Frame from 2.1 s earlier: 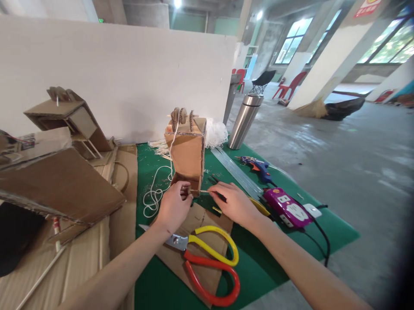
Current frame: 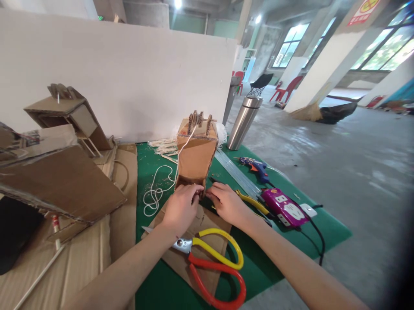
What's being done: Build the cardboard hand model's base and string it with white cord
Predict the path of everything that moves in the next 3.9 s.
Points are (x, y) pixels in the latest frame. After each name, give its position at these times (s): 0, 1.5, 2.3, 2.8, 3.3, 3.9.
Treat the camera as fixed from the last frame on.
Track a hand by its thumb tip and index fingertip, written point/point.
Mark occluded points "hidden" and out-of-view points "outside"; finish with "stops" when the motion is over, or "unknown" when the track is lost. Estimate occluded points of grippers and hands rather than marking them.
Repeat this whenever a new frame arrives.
left hand: (195, 197)/(204, 190) (197, 199)/(201, 193) (197, 200)/(200, 192) (172, 192)/(171, 188) (174, 194)/(178, 192) (175, 195)/(177, 194)

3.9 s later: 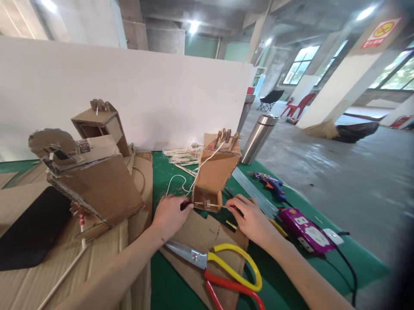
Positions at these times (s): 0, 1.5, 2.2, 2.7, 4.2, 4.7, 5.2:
thin wooden stick: (212, 205) (211, 203) (210, 204) (210, 204) (198, 203) stops
right hand: (230, 206)/(227, 210) (226, 206)/(222, 208) (228, 206)/(226, 210) (227, 206)/(225, 211) (207, 202)/(206, 205) (201, 204)/(199, 206) (198, 207)/(196, 203)

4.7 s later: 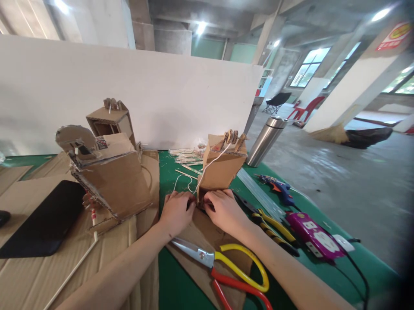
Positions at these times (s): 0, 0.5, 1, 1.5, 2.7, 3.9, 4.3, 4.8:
cardboard hand model with white cord: (221, 170) (221, 169) (220, 170) (221, 170) (194, 163) (194, 160) (200, 160) (215, 164)
thin wooden stick: (205, 202) (206, 203) (204, 202) (204, 202) (212, 192) (205, 187) (202, 193) (209, 196)
left hand: (192, 202)/(195, 202) (193, 200)/(194, 203) (192, 201)/(194, 203) (192, 200)/(195, 202) (188, 193)/(190, 202) (182, 188)/(186, 194) (183, 186)/(186, 192) (189, 198)/(194, 192)
right hand: (208, 203)/(206, 205) (205, 206)/(203, 202) (206, 206)/(200, 200) (204, 207)/(201, 202) (236, 188)/(225, 188) (217, 192)/(218, 199) (217, 195)/(218, 200) (226, 197)/(222, 201)

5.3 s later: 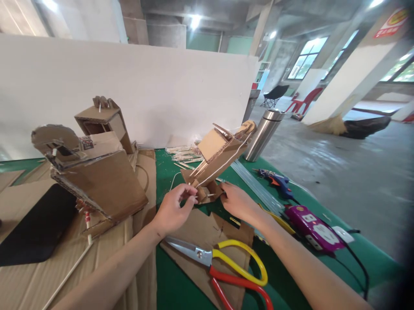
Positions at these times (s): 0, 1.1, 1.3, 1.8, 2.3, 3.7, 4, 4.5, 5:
cardboard hand model with white cord: (217, 160) (201, 159) (201, 159) (203, 160) (200, 158) (202, 160) (202, 160) (203, 160) (200, 155)
small cardboard disc: (202, 195) (198, 198) (199, 195) (200, 196) (198, 196) (199, 196) (197, 197) (195, 196) (192, 189)
left hand: (195, 197)/(196, 194) (186, 204)/(196, 194) (186, 203)/(195, 195) (194, 197)/(196, 196) (195, 194)/(196, 193) (195, 199)/(200, 201) (195, 198)/(198, 200) (194, 191)/(194, 196) (192, 187)/(187, 191)
right hand: (225, 195)/(220, 196) (207, 202)/(198, 200) (212, 198)/(202, 196) (209, 199)/(200, 191) (201, 201)/(197, 189) (203, 200)/(202, 202) (203, 199)/(200, 203) (203, 200)/(200, 204) (234, 275)/(221, 260)

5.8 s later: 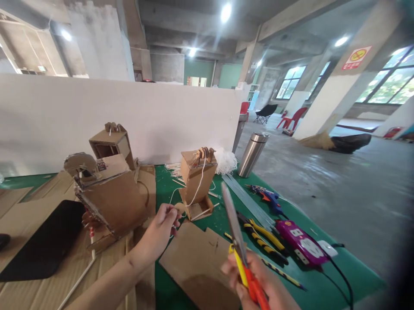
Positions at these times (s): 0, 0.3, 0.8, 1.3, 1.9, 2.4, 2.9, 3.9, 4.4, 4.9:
small cardboard disc: (180, 208) (175, 192) (182, 195) (186, 194) (182, 194) (181, 193) stops
scissors with red and yellow handles: (242, 254) (207, 220) (196, 223) (197, 220) (195, 222) stops
left hand: (181, 208)/(177, 214) (172, 193)/(172, 187) (182, 198)/(182, 197) (185, 200)/(180, 193) (183, 198)/(177, 200) (183, 198)/(176, 202) (184, 198)/(176, 202) (181, 198)/(178, 189) (178, 196)/(174, 186) (179, 199)/(175, 196)
right hand: (236, 287)/(226, 260) (192, 232)/(185, 218) (189, 235)/(180, 228) (193, 236)/(186, 234) (187, 243)/(183, 226) (188, 242)/(182, 216) (186, 240)/(181, 219) (186, 237)/(179, 229) (184, 237)/(190, 243) (191, 242)/(185, 241)

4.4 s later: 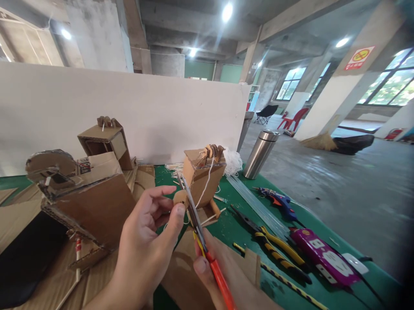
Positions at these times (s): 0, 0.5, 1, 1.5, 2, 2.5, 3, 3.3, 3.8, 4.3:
left hand: (181, 205)/(176, 191) (183, 209)/(179, 204) (184, 208)/(181, 203) (179, 204)/(179, 197) (180, 205)/(180, 198) (177, 203)/(177, 199) (176, 203)/(176, 196) (176, 204)/(176, 198) stops
right hand: (190, 258)/(196, 263) (200, 268)/(190, 260) (196, 259)/(193, 257) (200, 264)/(194, 260) (194, 259)/(198, 265) (193, 261)/(196, 261) (192, 257)/(199, 265) (190, 260)/(201, 264) (190, 263)/(192, 254) (191, 257)/(199, 263)

